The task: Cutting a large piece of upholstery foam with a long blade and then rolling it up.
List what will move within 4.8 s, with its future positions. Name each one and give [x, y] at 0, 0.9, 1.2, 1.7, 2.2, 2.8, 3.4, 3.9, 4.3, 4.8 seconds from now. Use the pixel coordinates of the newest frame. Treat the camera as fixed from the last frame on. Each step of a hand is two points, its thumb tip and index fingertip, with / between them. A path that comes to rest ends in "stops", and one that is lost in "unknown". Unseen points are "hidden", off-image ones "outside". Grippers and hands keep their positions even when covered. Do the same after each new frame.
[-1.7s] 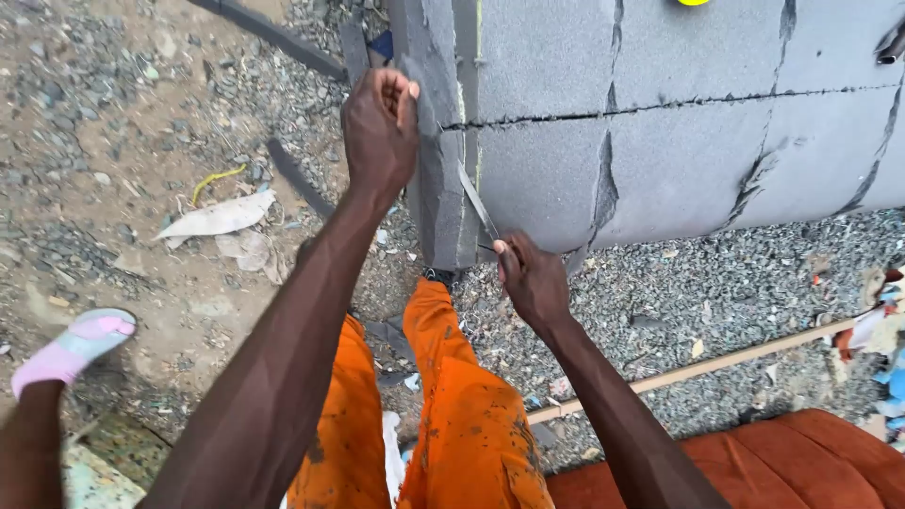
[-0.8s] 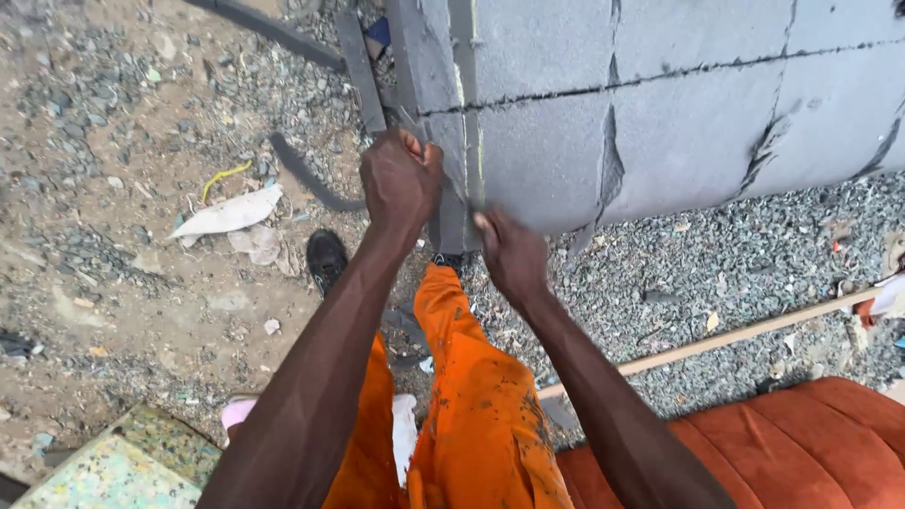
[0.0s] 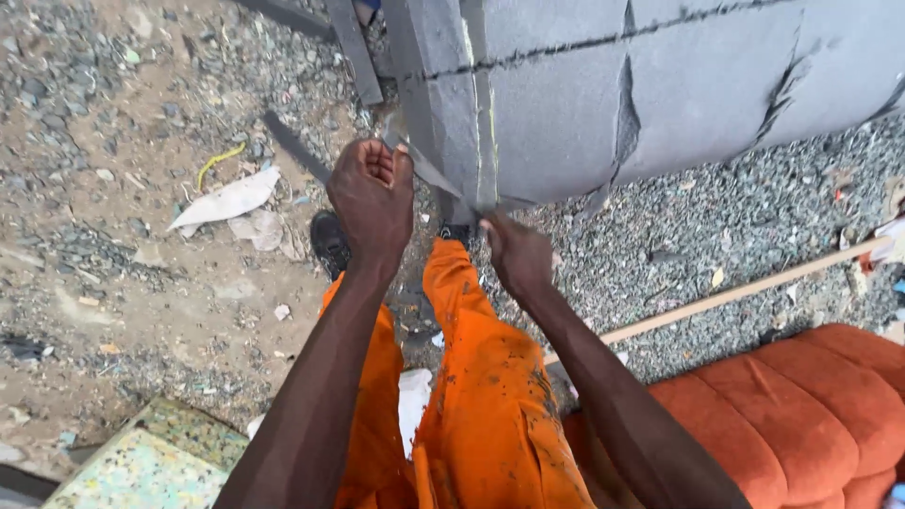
long knife: [467, 208] [467, 236] [430, 217] [452, 156] outside outside outside outside outside outside
thin grey foam strip: [424, 167] [370, 232] [318, 234] hidden hidden hidden hidden hidden hidden hidden
left hand: [394, 156]/[394, 163] [343, 218]/[338, 224] [276, 240]/[228, 210] [254, 164]/[245, 150] outside outside outside outside outside outside
right hand: [479, 223]/[481, 223] [495, 273]/[497, 270] [454, 264]/[459, 252] [448, 200]/[454, 178] outside outside outside outside outside outside

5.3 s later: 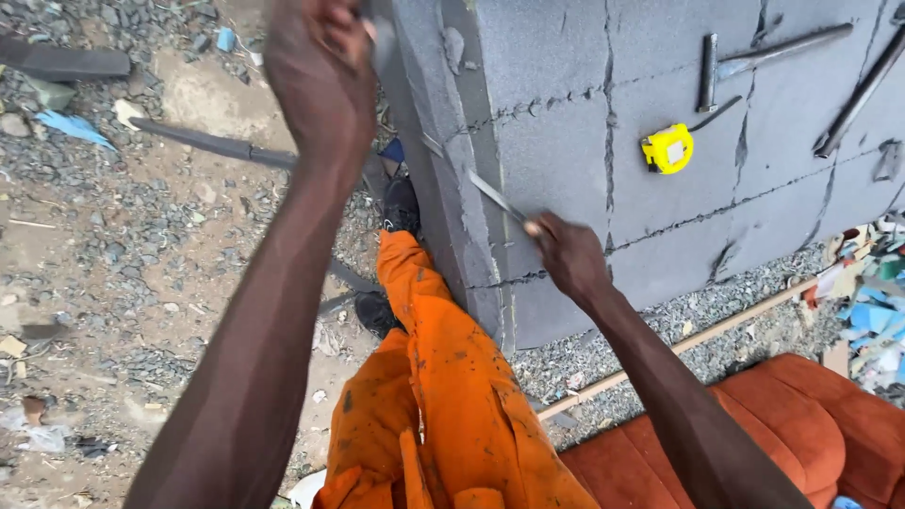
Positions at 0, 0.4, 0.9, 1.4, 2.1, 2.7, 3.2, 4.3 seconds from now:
long knife: [495, 197] [512, 226] [507, 245] [500, 257] [476, 279] outside [451, 19] [444, 91]
thin grey foam strip: hidden hidden hidden hidden hidden [432, 29] outside [389, 18]
left hand: [349, 29]/[350, 13] [451, 168]/[462, 134] [482, 181]/[437, 176] [485, 209]/[440, 212] [312, 196]/[287, 202] outside outside outside
right hand: [530, 222]/[537, 245] [541, 245]/[544, 262] [536, 274]/[537, 282] [510, 267]/[514, 274] [522, 327]/[516, 338] [482, 55]/[495, 57] [474, 55]/[493, 86] [453, 143]/[470, 155]

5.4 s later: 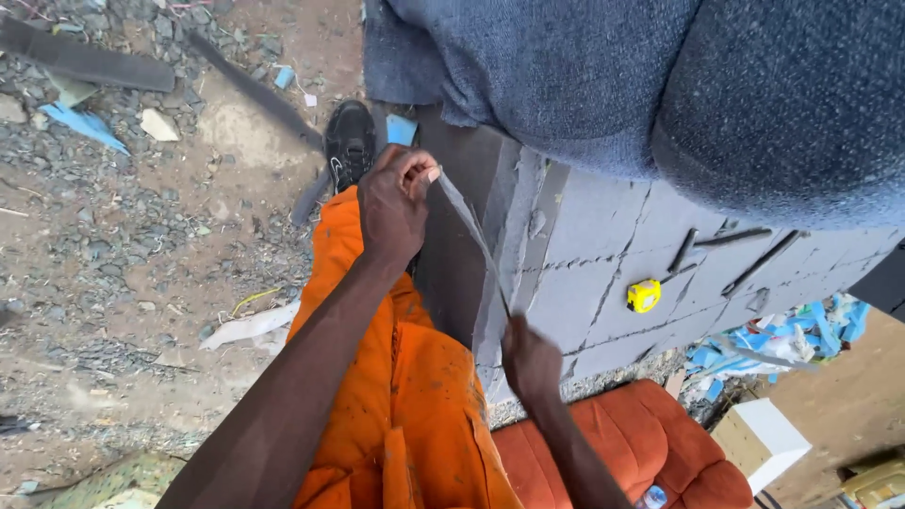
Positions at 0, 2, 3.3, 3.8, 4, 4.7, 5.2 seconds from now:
long knife: [496, 280] hidden [735, 282] [749, 225] [744, 223] [729, 219] [758, 215]
metal hammer: [718, 240] hidden [705, 173] stops
yellow tape measure: [645, 296] [650, 301] [653, 334] stops
right hand: [503, 330]/[508, 329] [625, 297]/[651, 304] [701, 287]/[709, 290] [701, 235]/[730, 231] [702, 231]/[726, 231] [681, 220]/[725, 224] [714, 235]/[750, 223]

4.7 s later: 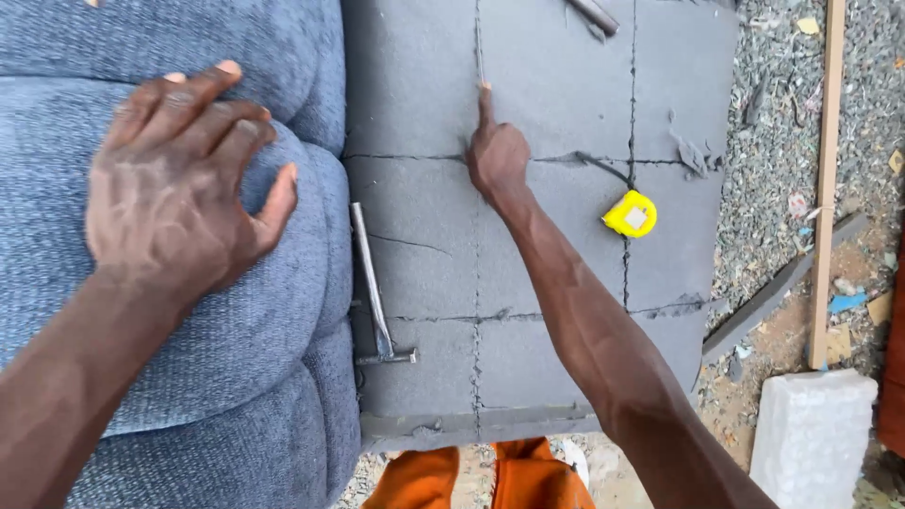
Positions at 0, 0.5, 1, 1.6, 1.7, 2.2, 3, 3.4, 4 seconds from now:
long knife: [481, 59] [460, 58] [476, 110] [476, 137] [477, 167] [477, 185] [475, 234] [473, 260] [476, 303]
left hand: [295, 169]/[259, 119] [285, 165]/[248, 123] [291, 162]/[253, 114] [299, 150]/[257, 115] [293, 153]/[254, 114] [303, 154]/[262, 125] [434, 369]/[445, 343] [445, 334]/[453, 314] [429, 310]/[450, 272]
right hand: [484, 129]/[486, 72] [491, 115]/[469, 73] [495, 139]/[491, 128] [490, 157]/[484, 144] [476, 196]/[484, 196] [481, 192]/[476, 244] [476, 267]/[482, 246] [472, 296]/[478, 281] [470, 344]/[480, 323]

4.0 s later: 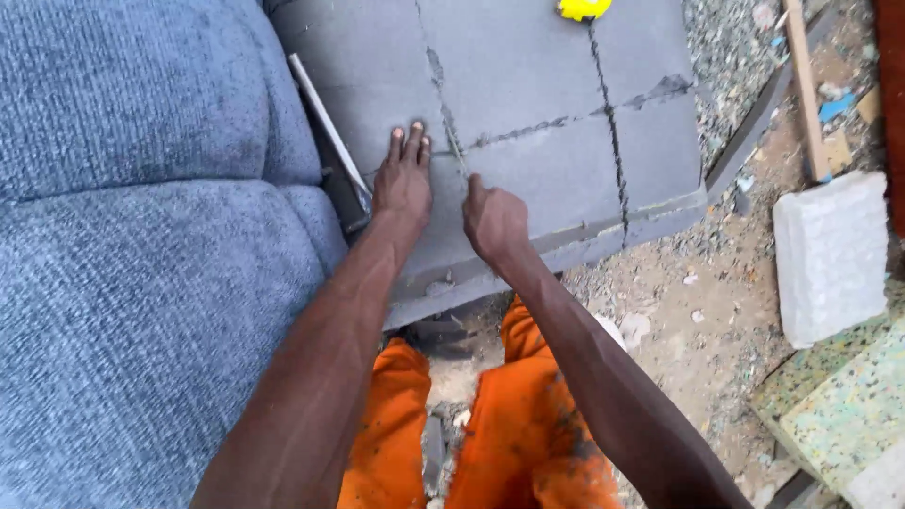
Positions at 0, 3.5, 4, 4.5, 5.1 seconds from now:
long knife: [461, 160] hidden hidden hidden [525, 206]
left hand: [416, 186]/[427, 141] [421, 219]/[424, 134] [418, 216]/[419, 134] [368, 207]/[376, 129] [367, 160]/[400, 116]

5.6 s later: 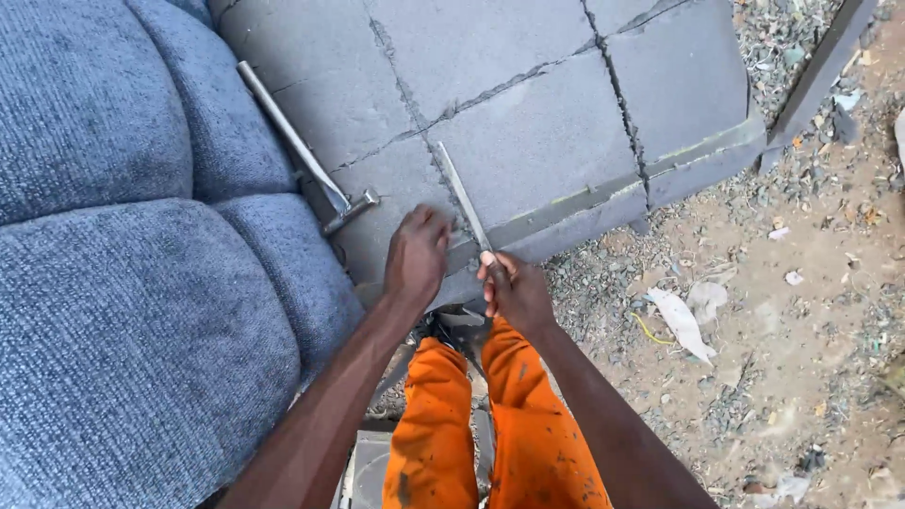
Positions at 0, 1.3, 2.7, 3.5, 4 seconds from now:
long knife: [467, 205] [465, 199] [496, 276] [500, 283] [512, 299]
left hand: [450, 237]/[448, 240] [427, 204]/[403, 130] [501, 207]/[498, 199] [490, 219]/[481, 189] [484, 206]/[482, 180]
right hand: [487, 258]/[479, 280] [472, 243]/[485, 251] [515, 323]/[511, 309] [505, 320]/[510, 316] [525, 359]/[533, 339]

